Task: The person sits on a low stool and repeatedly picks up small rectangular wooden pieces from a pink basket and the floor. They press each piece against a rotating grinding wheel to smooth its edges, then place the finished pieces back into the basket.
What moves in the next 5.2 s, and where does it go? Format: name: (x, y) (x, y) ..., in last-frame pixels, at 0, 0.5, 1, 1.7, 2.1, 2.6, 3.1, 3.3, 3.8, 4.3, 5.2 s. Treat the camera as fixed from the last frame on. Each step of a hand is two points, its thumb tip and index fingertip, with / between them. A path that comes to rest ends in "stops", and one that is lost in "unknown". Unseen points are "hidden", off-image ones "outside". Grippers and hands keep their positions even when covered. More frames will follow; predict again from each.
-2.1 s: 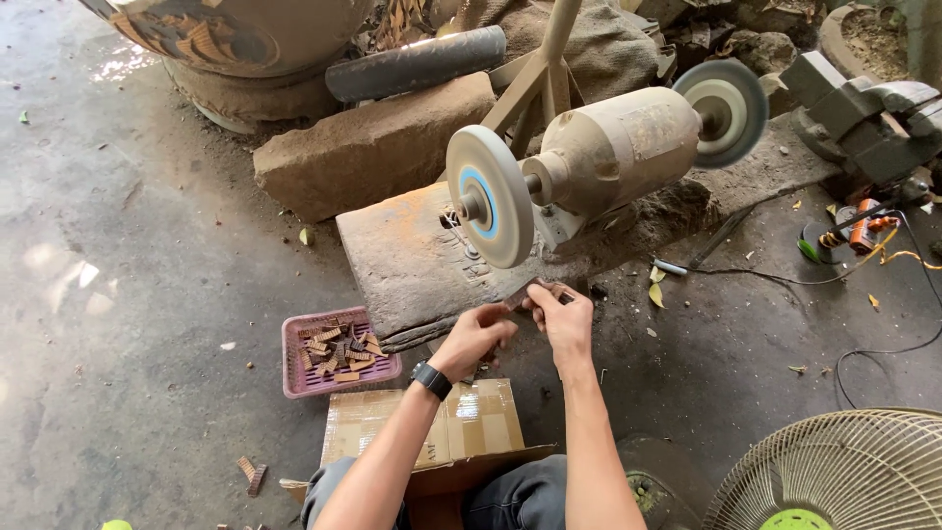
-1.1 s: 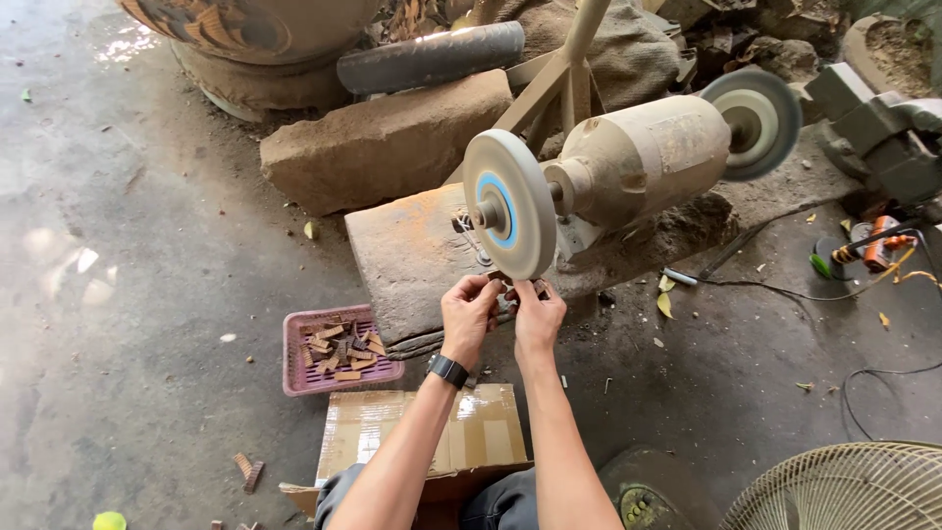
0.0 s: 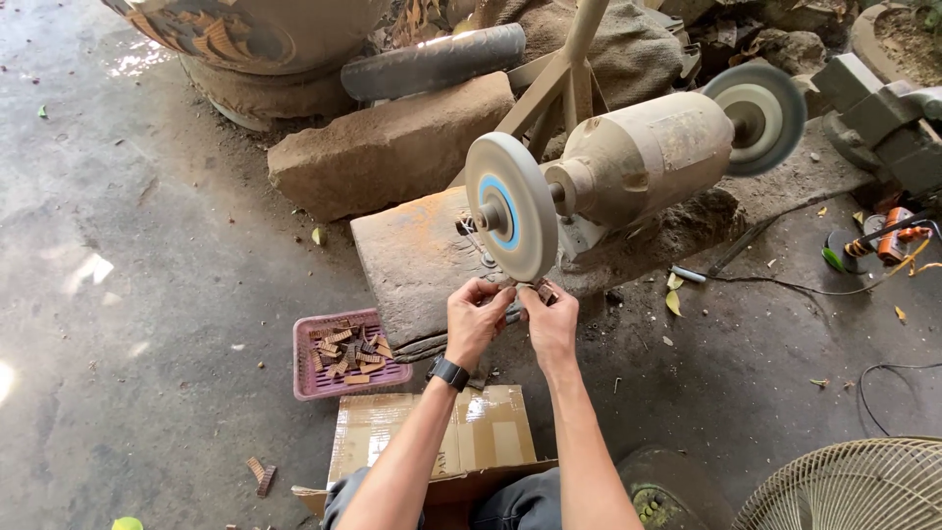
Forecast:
small rectangular wooden piece: (514, 286) (502, 286) (505, 296) (514, 290) (485, 282) (502, 289) (502, 288) (502, 291) (518, 313) (514, 350) hidden
bunch of small wooden pieces: (546, 293) (527, 298) (533, 301) (551, 296) (524, 292) (542, 296) (539, 296) (539, 296) (555, 301) (533, 320) (550, 300)
left hand: (510, 289)/(502, 296) (495, 301)/(487, 310) (507, 319)/(491, 312) (503, 285)/(505, 289) (476, 291)/(474, 294) (504, 293)/(495, 296) (502, 293)/(495, 295) (502, 298)/(493, 301) (507, 310)/(505, 317) (501, 298)/(517, 312) (506, 303)/(502, 299)
right hand: (519, 288)/(514, 286) (505, 301)/(502, 289) (512, 298)/(511, 294) (527, 282)/(527, 279) (498, 281)/(501, 280) (518, 288)/(515, 291) (516, 288)/(513, 291) (515, 294)/(510, 287) (538, 293)/(535, 290) (503, 333)/(513, 333) (523, 291)/(524, 295)

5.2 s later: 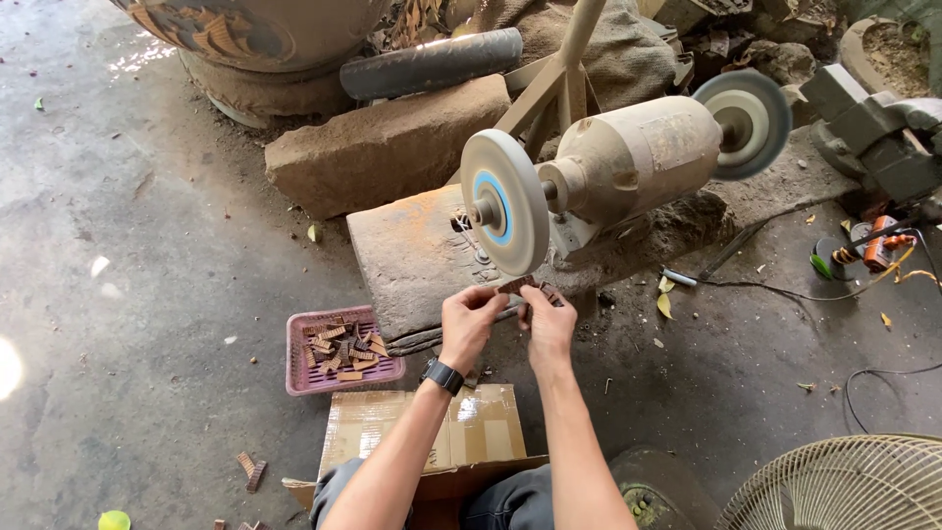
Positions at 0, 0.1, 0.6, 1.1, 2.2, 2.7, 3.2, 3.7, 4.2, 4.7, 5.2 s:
small rectangular wooden piece: (515, 286) (504, 282) (511, 284) (493, 278) (503, 283) (499, 290) (522, 282) (490, 275) (511, 283) (515, 284) (503, 292)
bunch of small wooden pieces: (551, 296) (543, 297) (544, 294) (526, 294) (542, 293) (531, 301) (563, 298) (531, 292) (551, 289) (551, 292) (540, 296)
left hand: (507, 298)/(504, 294) (497, 287)/(495, 286) (499, 279)/(501, 281) (483, 285)/(478, 287) (500, 283)/(495, 290) (497, 301)/(488, 282) (515, 284)/(519, 286) (484, 281)/(482, 285) (505, 282)/(501, 288) (507, 284)/(501, 291) (503, 304)/(496, 301)
right hand: (524, 287)/(525, 290) (517, 284)/(518, 286) (523, 283)/(523, 284) (504, 281)/(505, 279) (518, 285)/(514, 284) (511, 297)/(510, 302) (535, 285)/(535, 287) (510, 274)/(509, 278) (523, 282)/(521, 281) (525, 284)/(522, 281) (516, 290)/(518, 288)

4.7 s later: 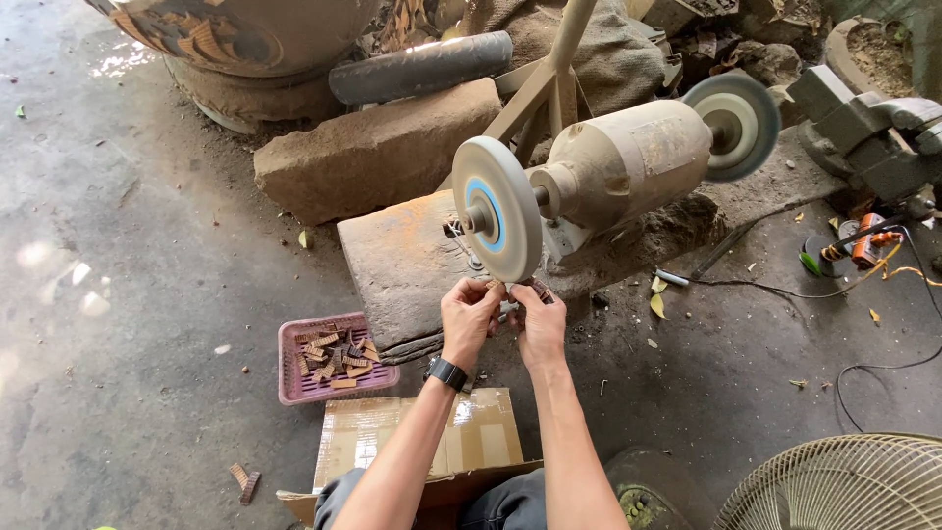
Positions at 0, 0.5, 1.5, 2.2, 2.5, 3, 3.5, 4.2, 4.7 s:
small rectangular wooden piece: (506, 286) (494, 295) (496, 342) hidden hidden hidden hidden hidden hidden
small rectangular wooden piece: hidden hidden hidden (514, 308) (502, 289) (508, 288) (484, 280) (504, 284) (480, 279)
bunch of small wooden pieces: (542, 293) (531, 297) (551, 309) (539, 310) (541, 298) (543, 295) (524, 295) (543, 292) (517, 296)
left hand: (498, 286)/(492, 293) (494, 306)/(487, 304) (483, 294)/(499, 306) (503, 301)/(495, 294) (496, 302)/(493, 296) (496, 281)/(498, 283) (480, 285)/(478, 288) (491, 282)/(493, 282) (472, 287)/(473, 286)
right hand: (516, 286)/(513, 283) (508, 292)/(509, 290) (539, 295)/(537, 309) (510, 319)/(508, 319) (509, 292)/(512, 294) (518, 279)/(520, 282) (499, 280)/(500, 278) (514, 274)/(516, 281) (492, 282)/(494, 278)

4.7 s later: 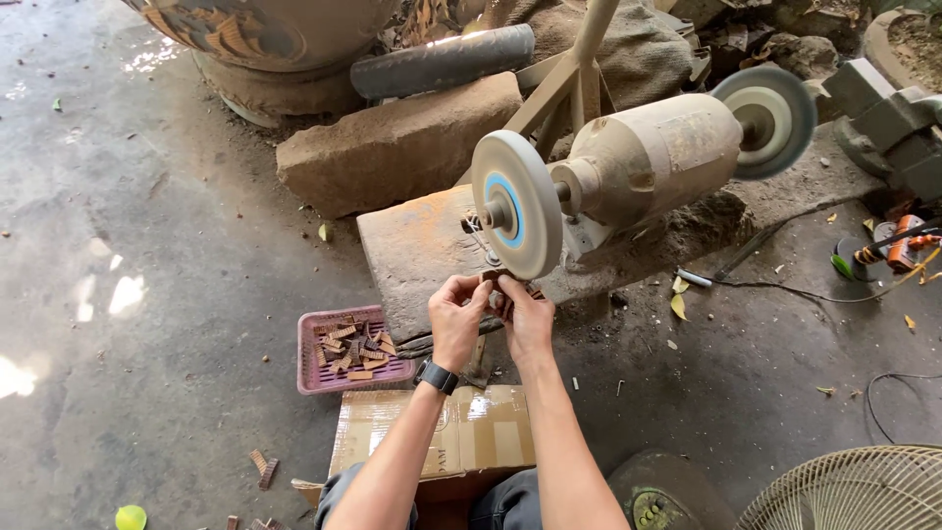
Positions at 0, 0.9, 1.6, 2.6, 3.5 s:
small rectangular wooden piece: (495, 275) (509, 284) (515, 288) (506, 277) (509, 281)
left hand: (486, 283)/(487, 282) (501, 290)/(492, 296) (509, 310)/(494, 298) (502, 280)/(502, 283) (510, 285)/(505, 288)
right hand: (507, 278)/(508, 274) (514, 297)/(511, 280) (517, 296)/(514, 294) (525, 272)/(526, 270) (522, 287)/(520, 286)

